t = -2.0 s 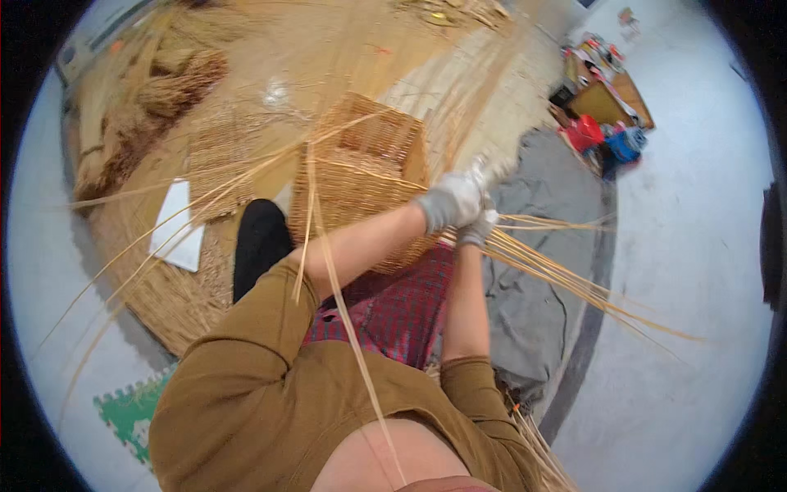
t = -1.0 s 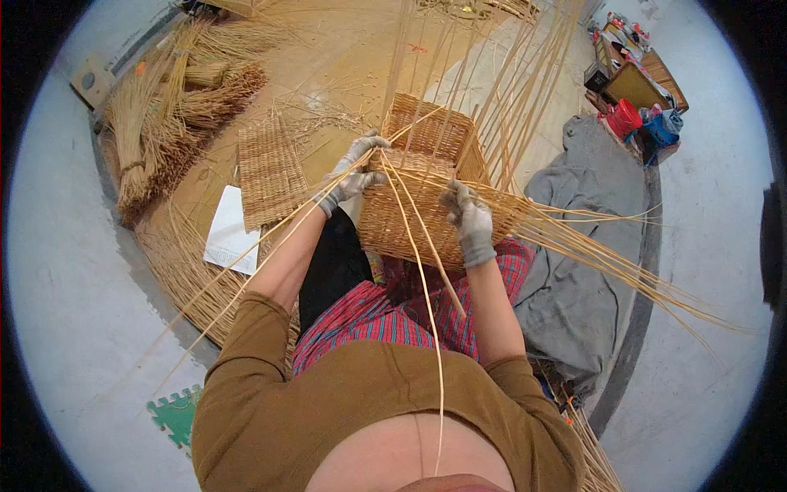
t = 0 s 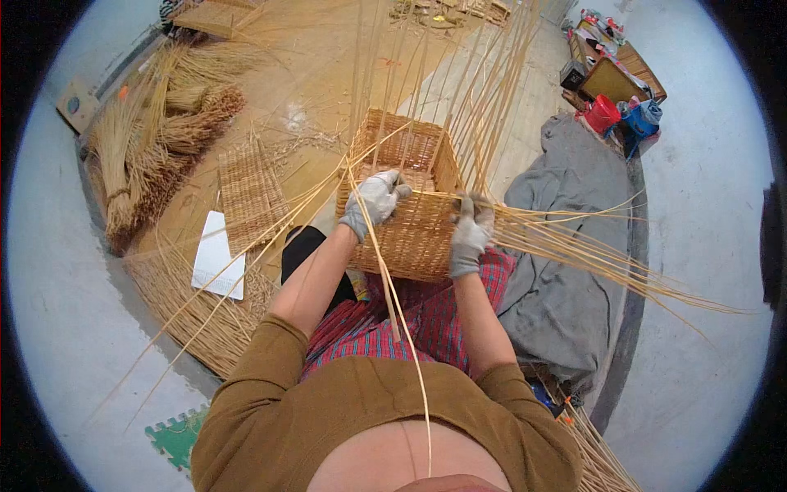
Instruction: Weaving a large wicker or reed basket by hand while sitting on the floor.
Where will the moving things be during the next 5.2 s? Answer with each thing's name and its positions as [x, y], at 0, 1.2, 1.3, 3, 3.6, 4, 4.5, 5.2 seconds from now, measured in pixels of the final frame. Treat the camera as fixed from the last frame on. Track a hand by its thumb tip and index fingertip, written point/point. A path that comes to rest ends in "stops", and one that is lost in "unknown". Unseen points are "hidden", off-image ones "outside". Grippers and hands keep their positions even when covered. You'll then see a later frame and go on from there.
large woven wicker basket: [403, 197] [414, 200] [410, 200] [407, 197] [413, 208] [411, 217] [414, 223] [413, 216]
left hand: [407, 187]/[400, 177] [462, 185]/[450, 177] [460, 182]/[448, 177] [363, 271]/[365, 268] [369, 281]/[371, 285] [367, 274]/[367, 261] [343, 229]/[339, 200] [370, 244]/[386, 207]
right hand: [465, 195]/[472, 185] [464, 204]/[487, 180] [459, 207]/[482, 184] [482, 254]/[482, 240] [389, 185]/[404, 161] [366, 140]/[394, 145] [378, 156]/[397, 130] [422, 165]/[428, 147]

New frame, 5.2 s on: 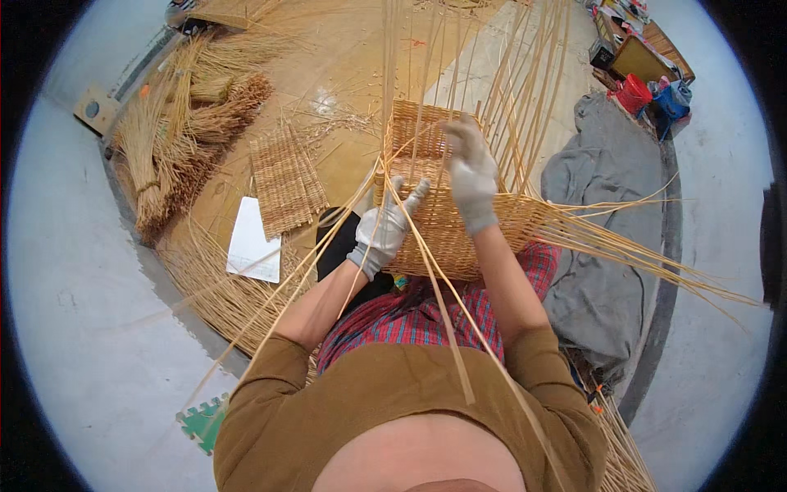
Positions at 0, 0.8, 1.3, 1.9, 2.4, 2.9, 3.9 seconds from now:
large woven wicker basket: [449, 194] [447, 192] [437, 195] [439, 194] [432, 188] [441, 190] [441, 193]
left hand: [406, 224]/[421, 186] [492, 213]/[517, 189] [495, 227]/[504, 209] [372, 214]/[367, 206] [401, 196]/[381, 153] [394, 182]/[376, 169] [480, 212]/[504, 188]
right hand: [457, 143]/[462, 124] [564, 206]/[577, 198] [556, 201]/[558, 193] [370, 261]/[358, 245] [464, 202]/[462, 203] [456, 150]/[464, 127] [558, 207]/[569, 182]

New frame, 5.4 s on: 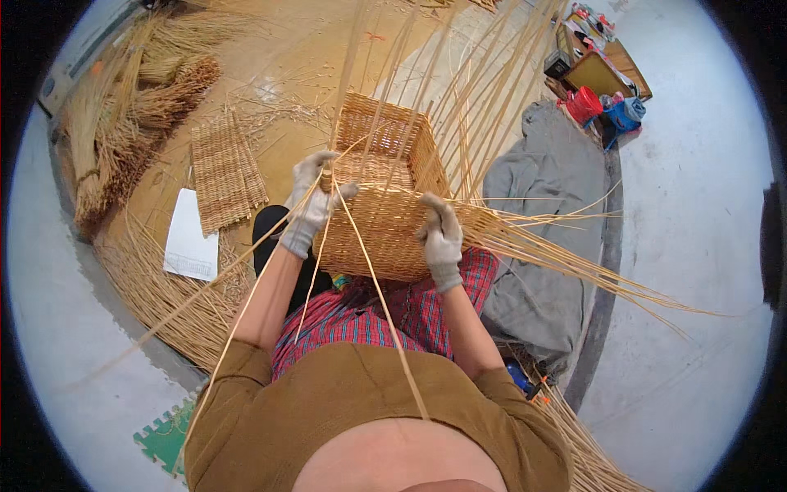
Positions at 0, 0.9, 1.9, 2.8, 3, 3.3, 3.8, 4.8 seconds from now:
left hand: [356, 192]/[332, 175] [402, 217]/[417, 192] [353, 189]/[337, 168] [380, 217]/[399, 184] [376, 214]/[398, 184] [428, 222]/[449, 189] [386, 220]/[388, 202] [319, 196]/[314, 174]
right hand: [438, 209]/[446, 190] [454, 245]/[457, 228] [397, 180]/[394, 171] [435, 167]/[446, 151] [460, 178]/[481, 159] [482, 170]/[489, 147] [457, 216]/[454, 198] [383, 143]/[386, 118]

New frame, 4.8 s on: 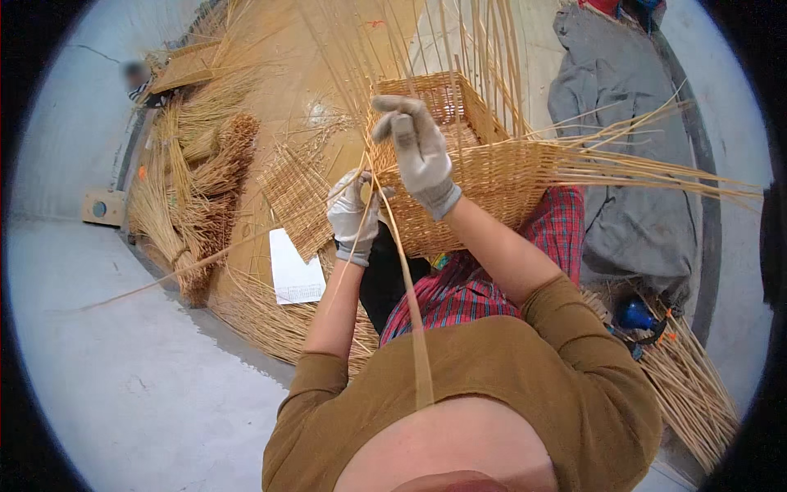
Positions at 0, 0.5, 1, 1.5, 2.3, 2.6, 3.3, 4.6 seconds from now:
large woven wicker basket: [455, 166] [444, 160] [439, 162] [435, 164] [439, 158] [440, 159] [442, 162] [436, 162]
left hand: [381, 192]/[366, 175] [417, 201]/[410, 166] [434, 192]/[438, 155] [470, 185]/[474, 154] [369, 176]/[371, 165] [374, 179]/[373, 165] [389, 170]/[385, 169] [405, 179]/[388, 163]
right hand: [399, 124]/[393, 99] [475, 145]/[468, 137] [518, 158]/[517, 140] [544, 175]/[529, 150] [345, 240]/[329, 222] [387, 250]/[380, 236] [418, 119]/[423, 84] [415, 212]/[408, 206]

